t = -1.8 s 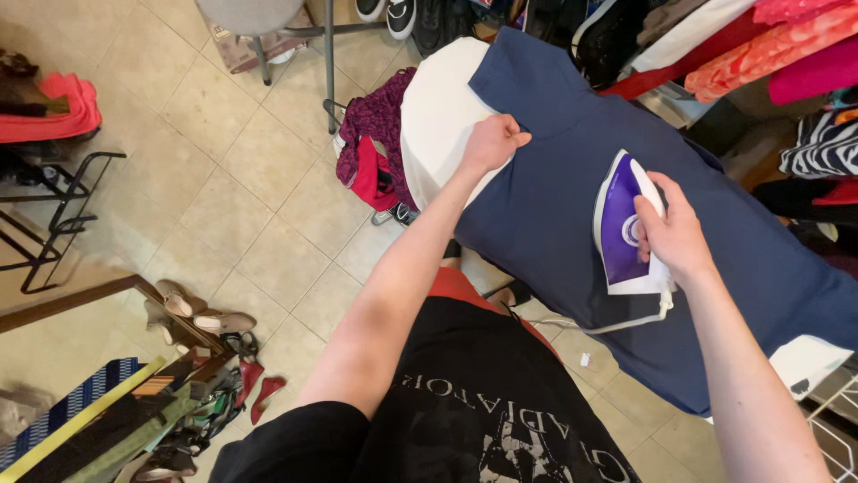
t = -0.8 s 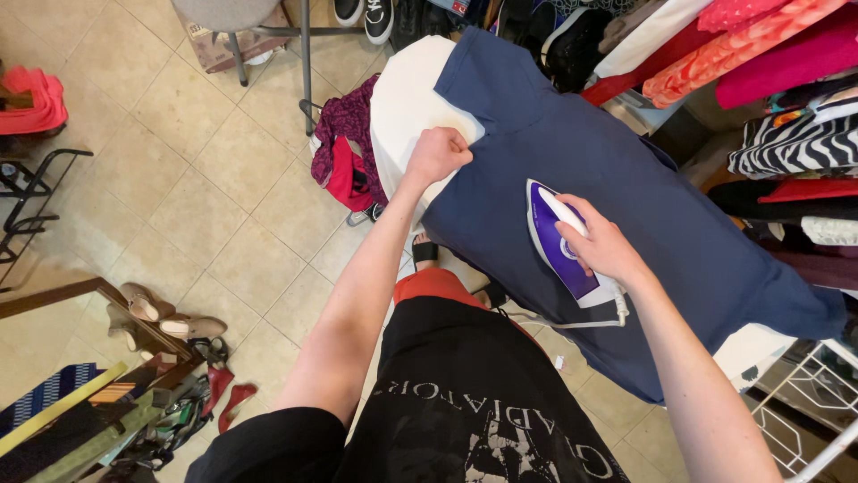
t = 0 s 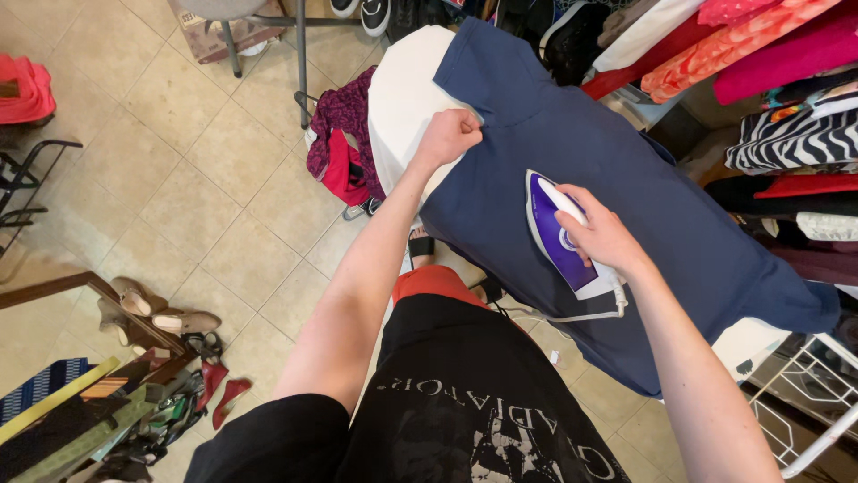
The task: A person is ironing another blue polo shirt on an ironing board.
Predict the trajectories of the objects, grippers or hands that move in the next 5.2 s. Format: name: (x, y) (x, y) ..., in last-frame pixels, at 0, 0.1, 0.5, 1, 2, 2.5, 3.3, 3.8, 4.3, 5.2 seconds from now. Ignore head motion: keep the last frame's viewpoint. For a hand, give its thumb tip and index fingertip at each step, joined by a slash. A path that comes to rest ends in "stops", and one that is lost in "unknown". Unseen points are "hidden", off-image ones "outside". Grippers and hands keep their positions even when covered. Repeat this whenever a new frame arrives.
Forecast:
purple and white steam iron: (566, 236) (560, 232) (525, 234) (514, 220) (510, 219) (531, 244) (567, 259) (548, 226) (510, 234) (511, 216)
navy blue polo shirt: (611, 204) (608, 202) (602, 200) (594, 198) (594, 213) (609, 220) (615, 221) (611, 210) (601, 210) (601, 206)
left hand: (486, 142)/(486, 136) (487, 141)/(486, 135) (482, 141)/(485, 137) (441, 216)/(429, 209) (432, 215)/(425, 218) stops
right hand: (563, 223)/(556, 199) (557, 221)/(550, 197) (519, 223)/(510, 199) (508, 212)/(501, 184) (504, 204)/(501, 179) (524, 230)/(518, 209) (559, 247)/(552, 217) (548, 211)/(545, 184) (499, 230)/(486, 202) (499, 211)/(492, 183)

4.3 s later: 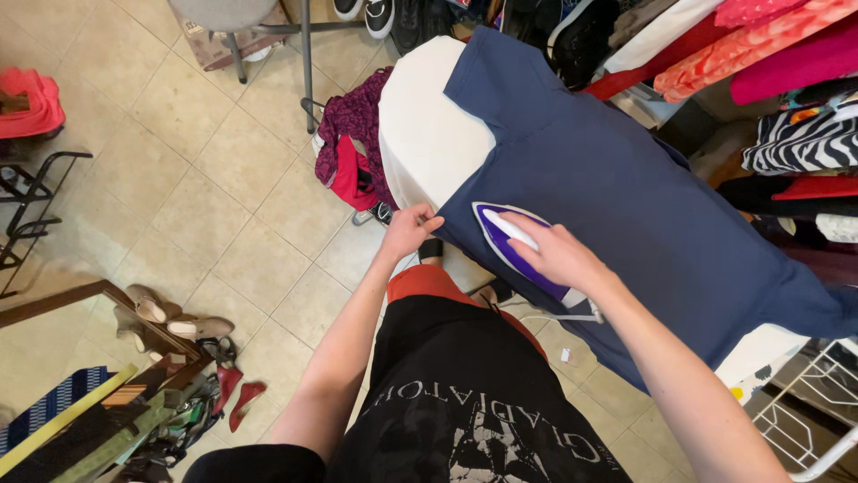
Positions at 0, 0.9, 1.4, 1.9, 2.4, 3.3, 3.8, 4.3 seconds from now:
purple and white steam iron: (527, 250) (527, 230) (535, 225) (528, 238) (527, 229) (513, 253) (531, 244) (527, 239)
left hand: (444, 228)/(437, 231) (444, 229)/(440, 232) (459, 198)/(450, 202) (483, 162)/(483, 165) (479, 167)/(479, 169) (463, 190)/(460, 192) (457, 198)/(450, 202) (443, 231)/(440, 228)
right hand: (516, 246)/(502, 217) (515, 226)/(507, 197) (531, 209)/(526, 186) (520, 225)/(509, 203) (522, 214)/(512, 194) (502, 252)/(491, 222) (525, 234)/(518, 208) (519, 230)/(513, 203)

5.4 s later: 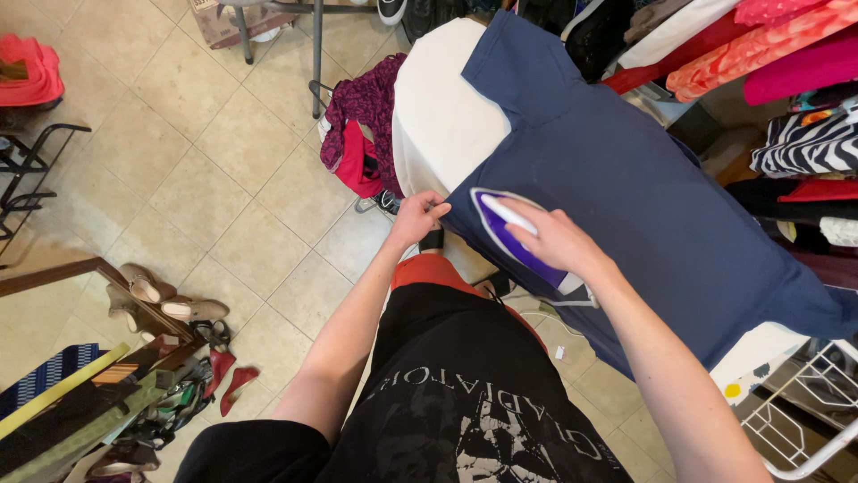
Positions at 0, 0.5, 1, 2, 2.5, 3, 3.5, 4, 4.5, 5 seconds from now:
purple and white steam iron: (523, 239) (539, 221) (544, 213) (549, 241) (658, 224) (661, 243) (604, 306) (633, 232) (619, 229) (579, 245)
right hand: (512, 229)/(498, 203) (533, 203)/(529, 178) (540, 196)/(539, 169) (546, 228)/(541, 200) (673, 198)/(683, 179) (680, 227)/(686, 203) (591, 297)/(578, 266) (637, 216)/(640, 190) (631, 210)/(635, 189) (585, 234)/(584, 205)

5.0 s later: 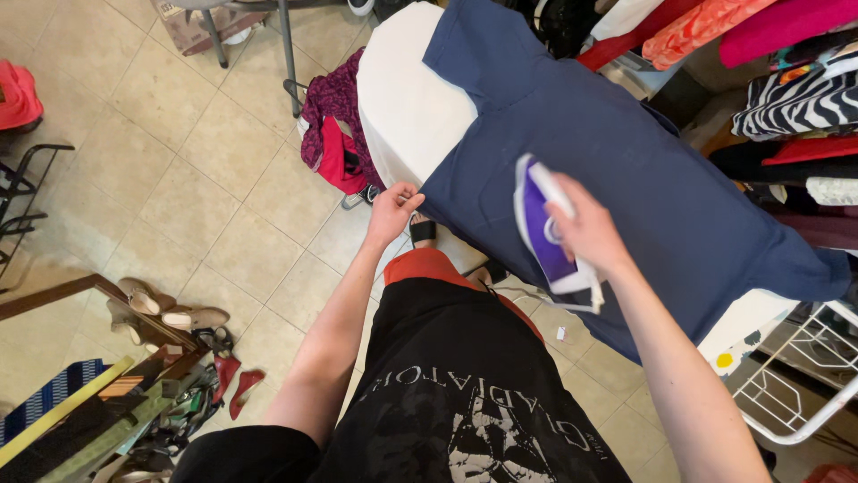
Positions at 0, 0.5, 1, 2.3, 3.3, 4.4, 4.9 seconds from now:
purple and white steam iron: (550, 225) (525, 237) (523, 223) (515, 208) (595, 282) (630, 303) (616, 284)
navy blue polo shirt: (603, 184) (603, 182) (600, 183) (602, 184) (622, 213) (604, 193) (599, 191)
left hand: (424, 204)/(420, 203) (426, 204)/(421, 203) (425, 204)/(420, 203) (424, 203)/(421, 201) (456, 169)/(446, 164) (442, 157)/(439, 153) (446, 163)/(441, 156)
right hand: (554, 214)/(552, 184) (517, 235)/(502, 208) (510, 217)/(503, 188) (504, 200)/(497, 170) (595, 270)/(588, 241) (628, 292)/(621, 262) (614, 277)/(603, 249)

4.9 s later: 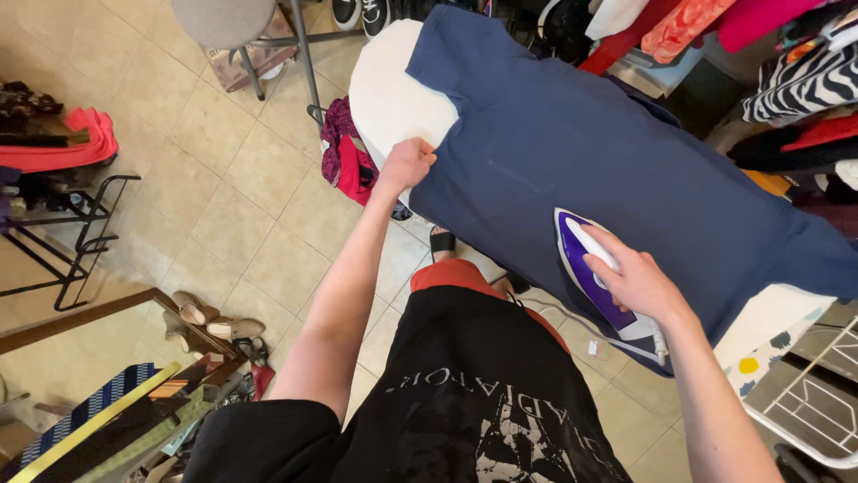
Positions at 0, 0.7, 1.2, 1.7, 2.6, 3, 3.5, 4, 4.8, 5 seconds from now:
purple and white steam iron: (598, 272) (524, 200) (498, 196) (490, 205) (482, 207) (474, 208) (471, 193) (471, 193) (484, 215) (488, 219)
navy blue polo shirt: (593, 185) (580, 167) (579, 163) (578, 166) (580, 171) (580, 170) (576, 170) stops
left hand: (438, 166)/(434, 160) (463, 118)/(459, 121) (455, 135)/(451, 133) (434, 172)/(430, 175) (422, 206)/(420, 201) (422, 206)/(420, 203) (421, 206)/(419, 205) (421, 207)/(419, 204) (429, 183)/(426, 175) (442, 169)/(438, 166)
right hand: (593, 264)/(584, 238) (519, 191)/(508, 172) (488, 190)/(478, 169) (478, 203)/(465, 178) (471, 204)/(459, 180) (464, 205)/(451, 183) (462, 182)/(454, 158) (460, 185)/(454, 159) (479, 205)/(468, 186) (484, 210)/(473, 190)

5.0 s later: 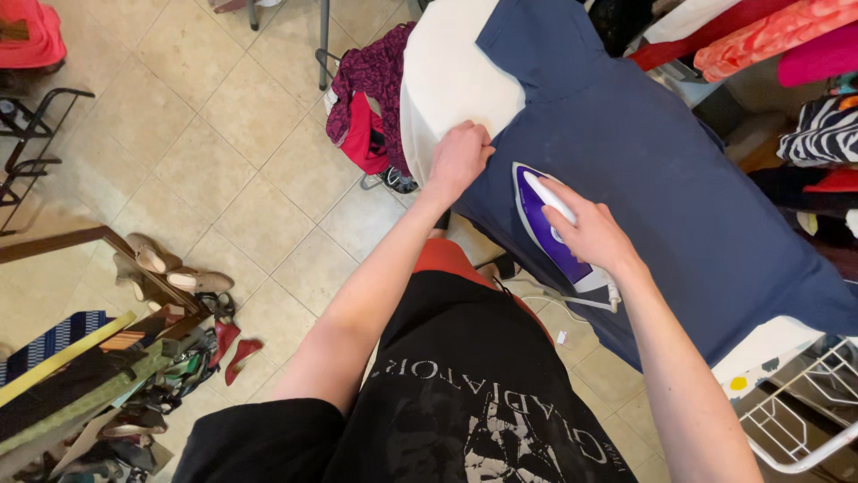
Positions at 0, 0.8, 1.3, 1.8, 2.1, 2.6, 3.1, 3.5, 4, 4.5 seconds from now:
purple and white steam iron: (555, 227) (538, 214) (532, 236) (535, 220) (546, 193) (534, 206) (546, 204) (535, 222) stops
left hand: (493, 158)/(487, 153) (494, 148)/(491, 147) (492, 147)/(490, 147) (491, 149)/(489, 148) (491, 149)/(488, 148) (491, 148)/(488, 148) (491, 148)/(488, 148) (493, 148)/(489, 147) (493, 149)/(489, 148) (474, 157)/(471, 158)
right hand: (554, 217)/(541, 192) (531, 207)/(517, 180) (514, 228)/(496, 205) (529, 205)/(513, 178) (541, 180)/(534, 150) (527, 200)/(518, 168) (537, 195)/(530, 164) (523, 215)/(510, 188) (517, 221)/(500, 192) (524, 218)/(509, 190)

